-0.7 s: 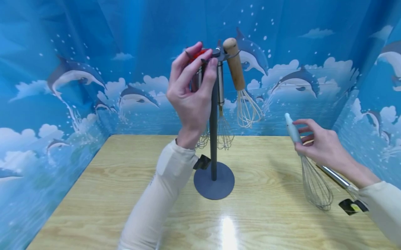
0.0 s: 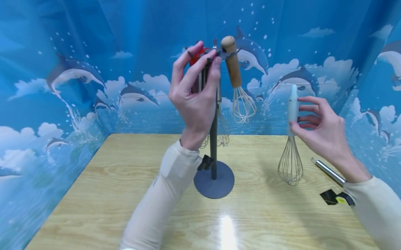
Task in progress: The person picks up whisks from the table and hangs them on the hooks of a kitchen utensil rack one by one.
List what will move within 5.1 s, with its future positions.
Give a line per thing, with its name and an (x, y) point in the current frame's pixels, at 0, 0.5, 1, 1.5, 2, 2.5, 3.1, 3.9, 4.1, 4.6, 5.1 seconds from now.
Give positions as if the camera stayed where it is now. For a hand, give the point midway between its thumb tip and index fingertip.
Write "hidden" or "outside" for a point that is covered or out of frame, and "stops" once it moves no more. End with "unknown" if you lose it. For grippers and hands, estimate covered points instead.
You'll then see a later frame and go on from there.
light blue-handled whisk: (291, 135) (281, 125) (276, 117) (267, 106) (255, 103) (249, 102) (248, 99) (235, 103) (234, 104) stops
dark utensil rack with rotating hook top: (216, 110) (215, 122) (216, 122) (215, 139) (216, 125) (214, 105) stops
left hand: (216, 57) (217, 58) (216, 57) (221, 58) (208, 60) (192, 64) (200, 55) (205, 53) (204, 55) (200, 61) (200, 61)
right hand: (295, 111) (289, 101) (286, 89) (274, 79) (259, 76) (251, 76) (249, 74) (237, 83) (237, 85) (253, 92) (279, 95)

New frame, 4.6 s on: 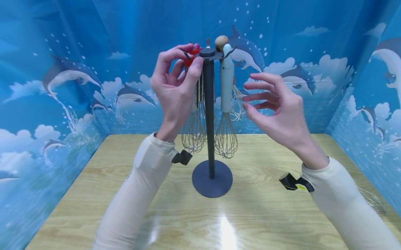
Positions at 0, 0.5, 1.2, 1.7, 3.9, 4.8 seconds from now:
small stainless steel whisk: (366, 196) (366, 196) (366, 196) (366, 196) hidden (296, 148)
dark utensil rack with rotating hook top: (209, 104) (209, 105) (209, 104) (209, 104) (211, 118) (211, 119)
left hand: (194, 61) (194, 61) (197, 61) (199, 62) (212, 61) (210, 59)
right hand: (248, 92) (274, 94) (288, 118) (294, 136) unknown

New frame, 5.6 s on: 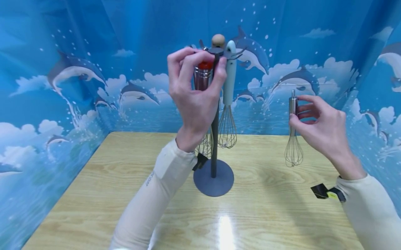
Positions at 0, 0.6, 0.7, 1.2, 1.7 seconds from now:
small stainless steel whisk: (293, 128) (279, 117) (276, 115) (266, 107) (258, 100)
right hand: (294, 106) (282, 91) (279, 89) (267, 80) (258, 70)

